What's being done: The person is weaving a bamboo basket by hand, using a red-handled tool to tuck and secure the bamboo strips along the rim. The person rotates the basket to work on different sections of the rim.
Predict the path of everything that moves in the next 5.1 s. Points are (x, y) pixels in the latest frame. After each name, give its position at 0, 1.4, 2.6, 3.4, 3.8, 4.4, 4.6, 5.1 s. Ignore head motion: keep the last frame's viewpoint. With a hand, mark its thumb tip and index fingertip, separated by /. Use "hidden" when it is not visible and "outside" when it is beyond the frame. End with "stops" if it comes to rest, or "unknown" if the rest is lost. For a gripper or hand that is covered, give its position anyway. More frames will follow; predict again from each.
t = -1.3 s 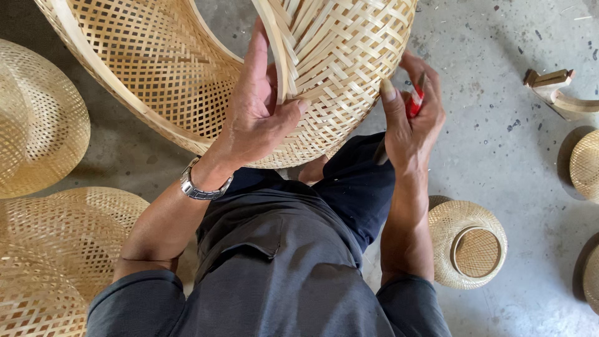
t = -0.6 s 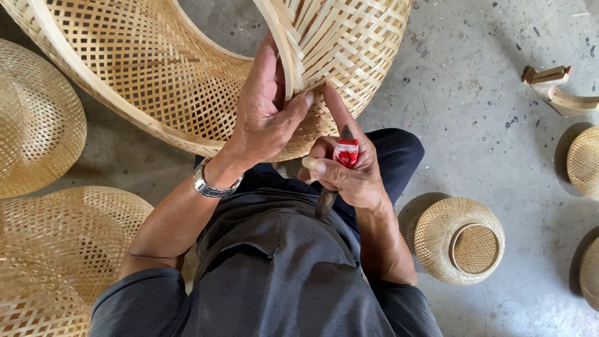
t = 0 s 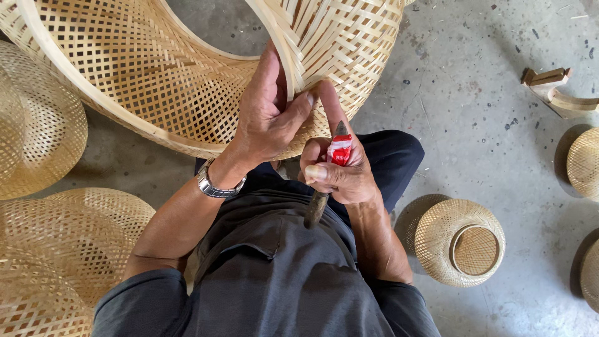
large woven bamboo basket: (211, 61) (200, 58) (198, 58) (203, 60) (213, 62) (226, 58) (226, 55) (226, 52)
knife with red-wrapped blade: (333, 168) (355, 129) (355, 122) (369, 131) (374, 135) (372, 123) stops
left hand: (307, 93)/(289, 37) (294, 74)/(265, 15) (296, 85)/(276, 25) (297, 79)/(277, 11) (296, 78)/(273, 20) (296, 65)/(285, 33) (302, 72)/(289, 41) (301, 74)/(287, 33)
right hand: (313, 172)/(327, 88) (326, 125)/(335, 84) (319, 120)/(322, 78) (330, 123)/(321, 79) (340, 113)/(384, 73) (352, 101)/(365, 83) (352, 103)/(370, 78) (350, 107)/(365, 85)

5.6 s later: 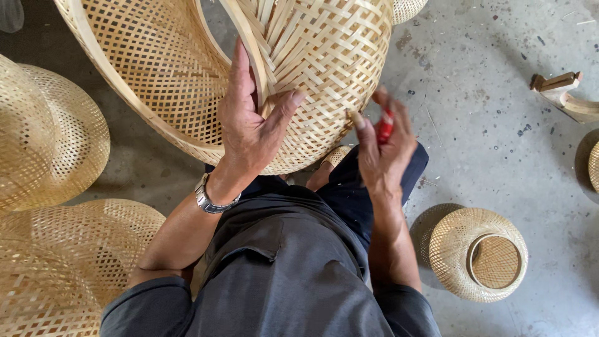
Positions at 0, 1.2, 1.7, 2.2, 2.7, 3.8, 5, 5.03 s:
large woven bamboo basket: (225, 70) (239, 80) (259, 80) (259, 80) (259, 80) (220, 64) (227, 62) (226, 63)
knife with red-wrapped blade: (381, 139) (404, 106) (404, 117) (404, 117) (405, 120) (374, 112) (365, 133) (363, 134)
left hand: (298, 95)/(243, 39) (306, 106)/(264, 58) (289, 91)/(284, 43) (301, 111)/(254, 29) (307, 117)/(263, 34) (301, 86)/(288, 29) (302, 60)/(303, 18) (303, 64)/(304, 21)
right hand: (360, 113)/(381, 91) (349, 92)/(361, 83) (388, 109)/(409, 62) (389, 106)/(398, 67) (390, 114)/(399, 72) (345, 99)/(377, 54) (336, 132)/(381, 74) (335, 133)/(380, 76)

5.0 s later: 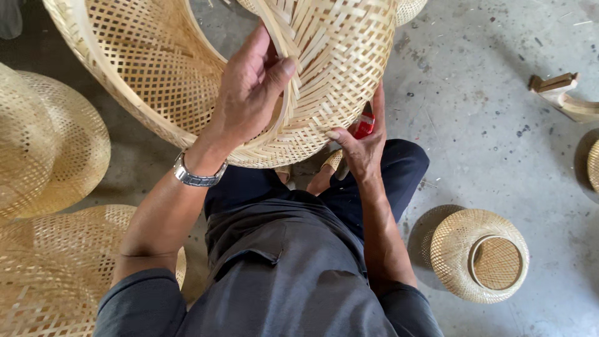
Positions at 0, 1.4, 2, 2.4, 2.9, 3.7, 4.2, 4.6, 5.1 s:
large woven bamboo basket: (223, 66) (225, 63) (221, 62) (219, 60) (224, 59) (219, 52) (221, 59) (222, 63) (226, 66)
knife with red-wrapped blade: (359, 134) (347, 146) (349, 145) (349, 145) (352, 141) (374, 158) (398, 133) (382, 110) (386, 102)
left hand: (297, 66)/(297, 24) (293, 98)/(243, 34) (294, 100)/(233, 39) (284, 102)/(228, 47) (311, 88)/(289, 59) (294, 96)/(292, 73) (295, 98)/(295, 76) (296, 100)/(294, 76) (292, 98)/(295, 83)
right hand: (331, 133)/(376, 77) (314, 146)/(367, 89) (318, 146)/(366, 88) (320, 145)/(367, 91) (324, 138)/(371, 86) (364, 135)/(377, 120) (339, 130)/(346, 98) (345, 118)/(334, 90) (332, 116)/(329, 89)

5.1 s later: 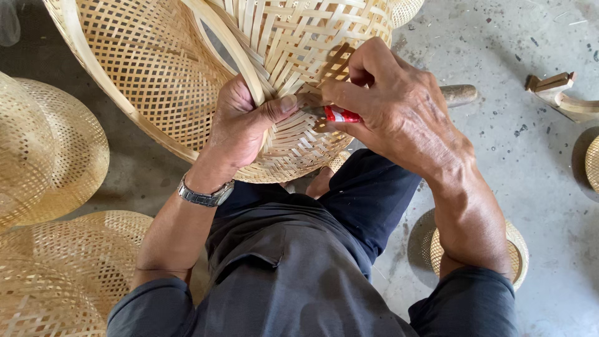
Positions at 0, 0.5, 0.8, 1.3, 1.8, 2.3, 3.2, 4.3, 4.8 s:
large woven bamboo basket: (223, 73) (222, 75) (216, 70) (219, 67) (228, 72) (228, 75) (227, 75) (212, 70) (209, 72)
knife with red-wrapped blade: (384, 106) (378, 106) (406, 134) (384, 154) (393, 153) (372, 149) (390, 149) (345, 174) (388, 156)
left hand: (289, 103)/(292, 89) (289, 101)/(290, 89) (287, 101)/(290, 85) (298, 105)/(293, 91) (302, 108)/(297, 87) (309, 114)/(305, 98) (297, 104)/(298, 87) (308, 110)/(297, 96) (295, 102)/(290, 93)
right hand: (330, 121)/(326, 94) (328, 117)/(327, 98) (387, 103)/(396, 82) (372, 145)/(379, 115) (345, 149)/(367, 117) (340, 114)/(355, 103) (372, 131)/(384, 102) (355, 140)/(330, 131) (361, 137)/(359, 115)

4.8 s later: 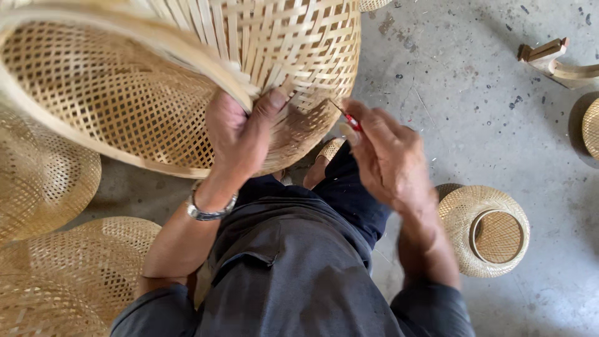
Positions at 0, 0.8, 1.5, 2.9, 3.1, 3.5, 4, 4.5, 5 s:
large woven bamboo basket: (183, 70) (262, 109) (266, 110) (273, 110) (268, 108) (264, 99) (235, 87) stops
knife with red-wrapped blade: (376, 145) (474, 136) (470, 140) (452, 98) (491, 143) (415, 175) (366, 181) (359, 179) (374, 175)
left hand: (276, 95)/(271, 86) (320, 119)/(330, 97) (325, 125)/(326, 115) (348, 133)/(338, 137) (337, 124)/(336, 119) (329, 109)/(328, 86) (318, 112)/(315, 106) (311, 115)/(314, 98) (313, 117)/(315, 105)
right hand: (347, 128)/(344, 105) (378, 141)/(396, 132) (378, 147)/(380, 130) (392, 135)/(400, 140) (390, 154)/(394, 148) (384, 152)/(402, 125) (330, 152)/(351, 122) (327, 154)/(346, 123) (329, 143)/(353, 118)

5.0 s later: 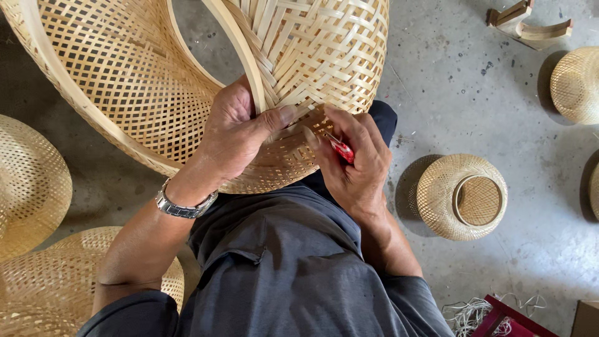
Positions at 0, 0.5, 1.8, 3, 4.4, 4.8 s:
large woven bamboo basket: (208, 80) (206, 79) (213, 83) (219, 87) (237, 89) (240, 92)
knife with red-wrapped blade: (356, 164) (357, 158) (341, 160) (350, 163) (386, 125) (387, 125)
left hand: (291, 109)/(292, 97) (293, 109)/(293, 95) (298, 104)/(299, 99) (293, 103)/(288, 111) (279, 118)/(284, 109) (272, 128)/(266, 135)
right hand: (309, 135)/(331, 108) (313, 132)/(330, 107) (317, 122)/(327, 110) (318, 134)/(325, 117) (377, 113)/(381, 76) (377, 115)/(385, 76)

